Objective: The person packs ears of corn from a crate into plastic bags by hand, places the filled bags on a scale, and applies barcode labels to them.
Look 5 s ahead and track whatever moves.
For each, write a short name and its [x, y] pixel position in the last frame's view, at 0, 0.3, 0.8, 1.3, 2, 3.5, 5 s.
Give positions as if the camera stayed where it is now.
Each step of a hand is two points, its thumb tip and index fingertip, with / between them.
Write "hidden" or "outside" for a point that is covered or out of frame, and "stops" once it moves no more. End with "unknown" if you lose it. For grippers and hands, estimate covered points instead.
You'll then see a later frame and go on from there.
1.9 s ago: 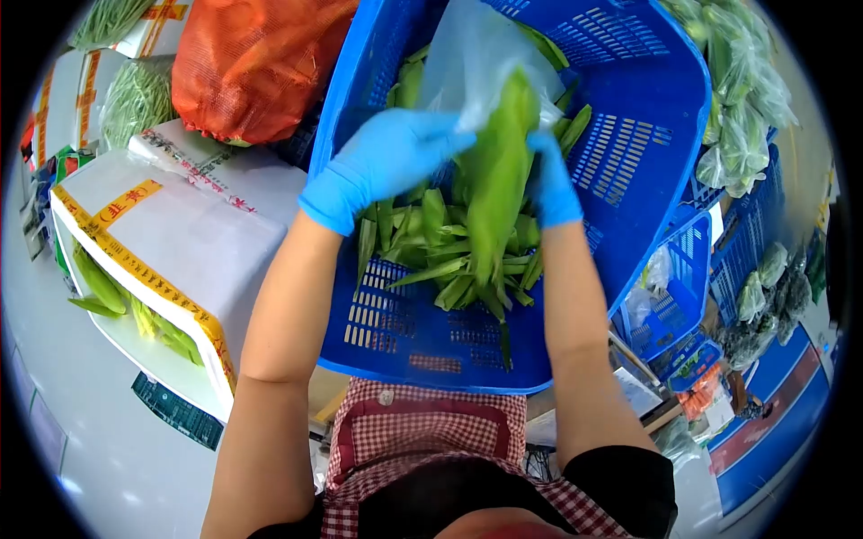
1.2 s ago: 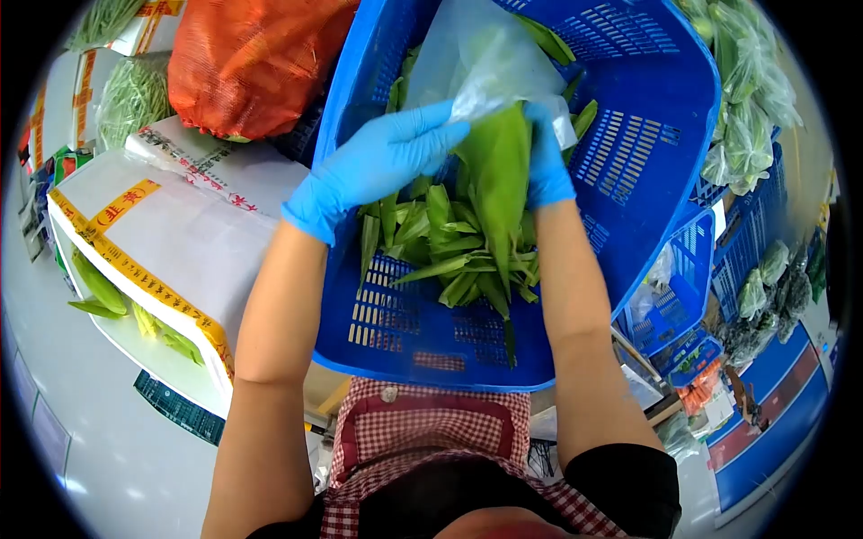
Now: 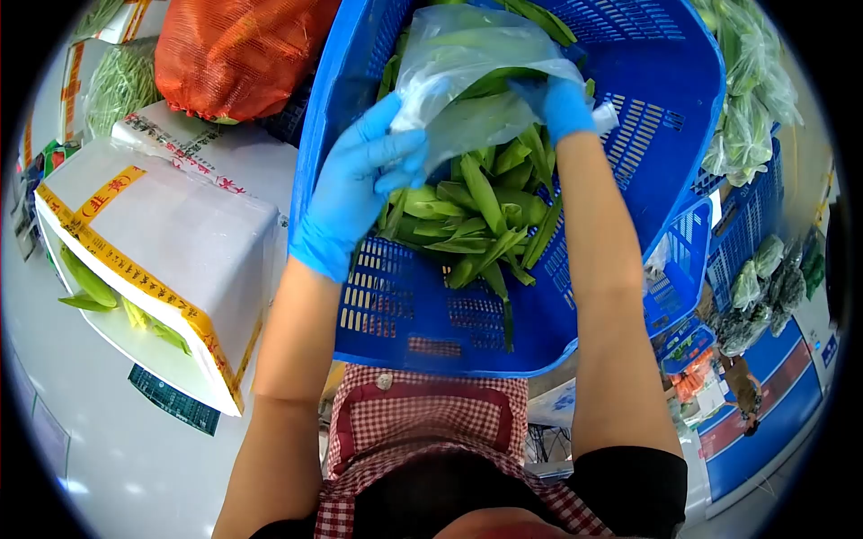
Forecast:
clear plastic bag: [483, 74] [491, 72] [491, 71] [491, 77] [503, 73] outside [586, 455]
ear of corn in green husk: [520, 209] [511, 215] [518, 264] hidden hidden hidden hidden
ear of corn in green husk: hidden hidden hidden [466, 295] [485, 247] hidden hidden
left hand: [432, 143]/[440, 94] [455, 111]/[463, 82] [432, 129]/[445, 108] [485, 156]/[497, 146] [457, 111]/[477, 110] unknown
right hand: [526, 58]/[514, 59] [509, 187]/[523, 178] [497, 245]/[507, 221] [526, 110]/[504, 108] [514, 269]/[493, 254] outside [590, 505]/[594, 501]

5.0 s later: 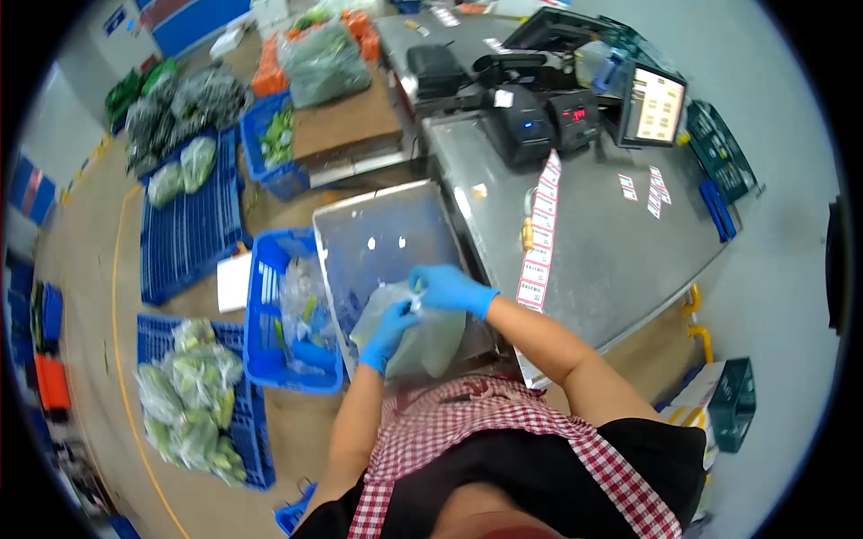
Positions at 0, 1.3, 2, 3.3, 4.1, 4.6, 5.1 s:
long strip of red-bordered barcode labels: [542, 236] [542, 236] [542, 236] [536, 248] [534, 251] stops
left hand: [418, 314]/[420, 302] [417, 327]/[416, 316] [378, 348]/[380, 349] [537, 325]/[537, 326] [536, 325]/[535, 323] [536, 325]/[534, 325] [538, 329]/[535, 333]
right hand: [421, 299]/[415, 284] [414, 321]/[407, 317] [504, 298]/[499, 289] [540, 319]/[541, 313] [553, 312]/[552, 310] [552, 314]/[551, 309] [550, 304]/[550, 288]

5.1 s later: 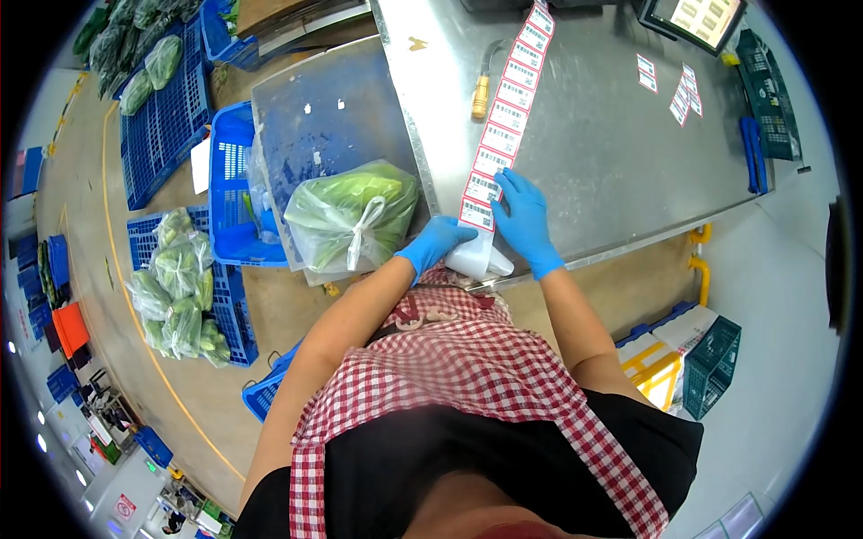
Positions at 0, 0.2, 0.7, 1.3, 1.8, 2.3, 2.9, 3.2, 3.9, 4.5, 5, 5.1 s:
long strip of red-bordered barcode labels: [504, 129] [506, 129] [507, 125] [512, 114] [511, 113] [512, 111] [512, 125] [512, 129] [515, 135] [522, 114] [536, 112] [537, 109]
left hand: [476, 231]/[476, 233] [476, 233]/[474, 234] [475, 233]/[472, 235] [473, 232]/[472, 235] [472, 234]/[469, 238] [473, 233]/[471, 236] [478, 234]/[475, 236] [477, 234]/[475, 236] [496, 275]/[470, 269] [536, 128]/[525, 113] [549, 64]/[545, 63] [550, 62]/[547, 63]
right hand: [497, 200]/[500, 178] [496, 189]/[499, 165] [512, 151]/[516, 128] [520, 101]/[525, 82] [520, 95]/[526, 76] [519, 95]/[525, 76] [515, 129]/[519, 109] [516, 134]/[520, 112] [538, 53]/[556, 55] [536, 60]/[549, 65] [560, 66]/[561, 70] [579, 57]/[587, 53]

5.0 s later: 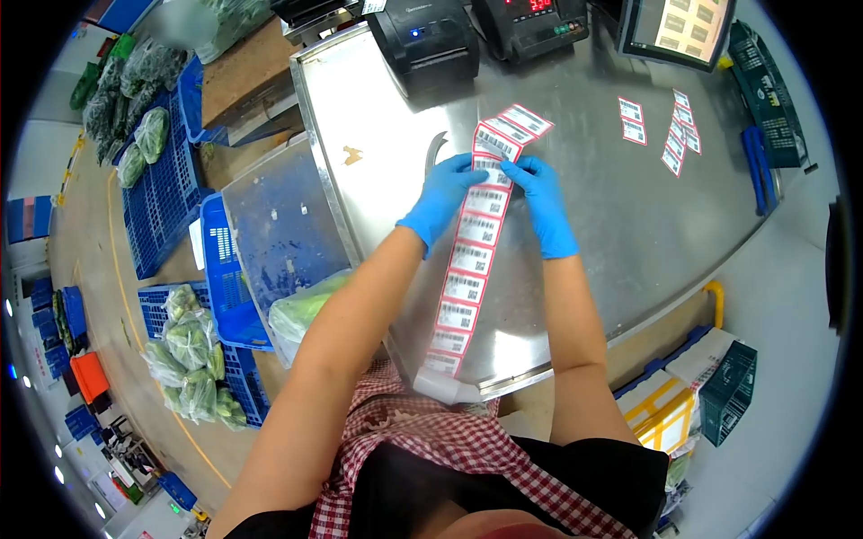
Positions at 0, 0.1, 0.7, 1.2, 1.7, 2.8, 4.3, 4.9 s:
clear plastic bag: [307, 315] [307, 315] [307, 315] [307, 315] [307, 315] [199, 397] hidden hidden
long strip of red-bordered barcode labels: [476, 236] [474, 237] [479, 266] [481, 273] [441, 247] stops
single barcode label: [510, 131] [510, 131] [510, 159] [471, 195] [271, 296] hidden hidden hidden
left hand: [487, 171]/[487, 163] [487, 169]/[488, 164] [489, 210]/[495, 201] [484, 214]/[490, 201] [380, 310]/[380, 290] [172, 393]/[168, 385] [364, 424]/[366, 421] [385, 422]/[389, 421]
right hand: [506, 164]/[509, 164] [524, 153]/[536, 141] [531, 170]/[534, 165] [497, 181]/[501, 180] [305, 253]/[302, 246] [221, 356]/[229, 336] outside [647, 324]/[645, 317]

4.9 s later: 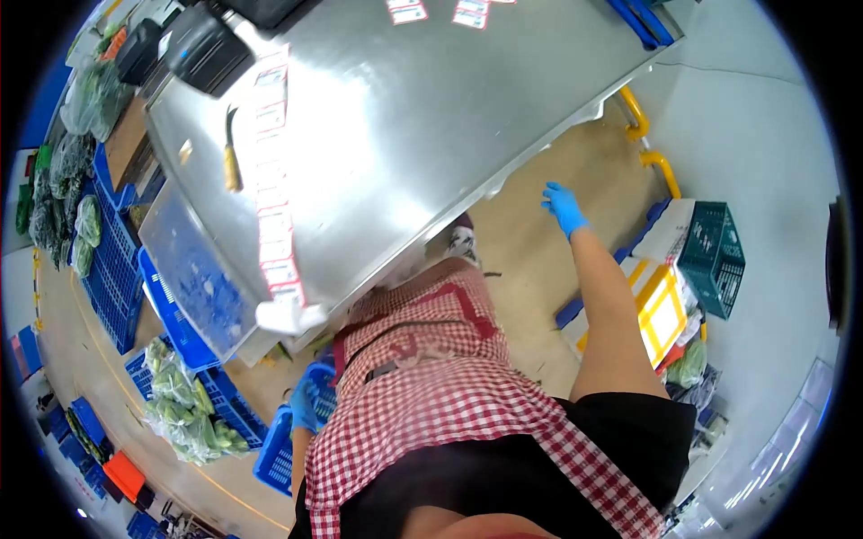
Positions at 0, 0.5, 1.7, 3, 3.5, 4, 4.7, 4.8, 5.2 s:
clear plastic bag: hidden hidden [367, 491] [311, 522] [325, 495] [321, 489] [324, 491] [328, 489] [329, 485]
ear of corn in green husk: hidden hidden hidden [313, 496] [341, 421] [325, 468] hidden hidden hidden
left hand: [308, 381]/[314, 379] [408, 385]/[408, 388] [381, 491]/[381, 481] [338, 517]/[339, 519] [323, 489]/[320, 487] [335, 484]/[334, 480] [338, 497]/[336, 493] [340, 497]/[338, 493] [343, 487]/[344, 483]
right hand: [543, 188]/[542, 185] [579, 93]/[584, 91] [402, 493]/[387, 486] [282, 508]/[275, 509] [348, 388]/[343, 385] [316, 442]/[321, 433] [338, 414]/[335, 409] [336, 410]/[334, 407] [349, 419]/[340, 411]

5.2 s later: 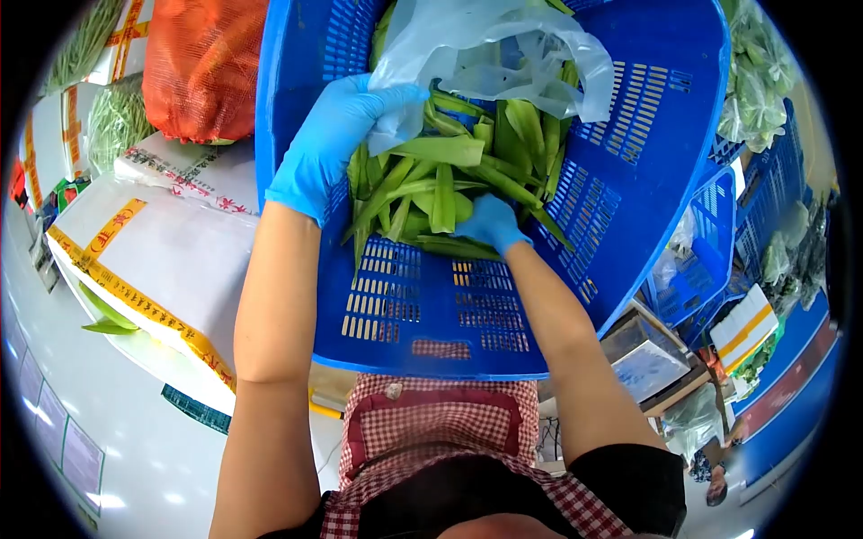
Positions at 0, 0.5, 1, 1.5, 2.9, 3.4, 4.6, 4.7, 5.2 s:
clear plastic bag: [488, 57] [506, 54] [483, 48] [471, 17] [504, 56] [495, 96] [469, 97] stops
ear of corn in green husk: [442, 205] [503, 39] hidden hidden hidden hidden hidden hidden hidden
ear of corn in green husk: [450, 237] [450, 237] [434, 228] [533, 97] hidden hidden hidden hidden hidden
ear of corn in green husk: hidden hidden hidden hidden [464, 74] [483, 99] hidden hidden hidden
ear of corn in green husk: hidden hidden hidden hidden hidden hidden [401, 124] [399, 132] [374, 189]
left hand: [419, 85]/[420, 89] [456, 86]/[470, 56] [420, 65]/[429, 69] [469, 78]/[490, 52] [413, 98]/[431, 61] [414, 111]/[425, 89] [430, 43]/[436, 37] [431, 44]/[435, 42] [429, 63]/[434, 67]
right hand: [458, 232]/[478, 213] [505, 100]/[472, 124] [465, 254]/[473, 223] [561, 74]/[517, 74] [474, 180]/[462, 169] [528, 125]/[541, 120] [370, 146]/[388, 135] [366, 160]/[390, 153] [365, 204]/[374, 191]

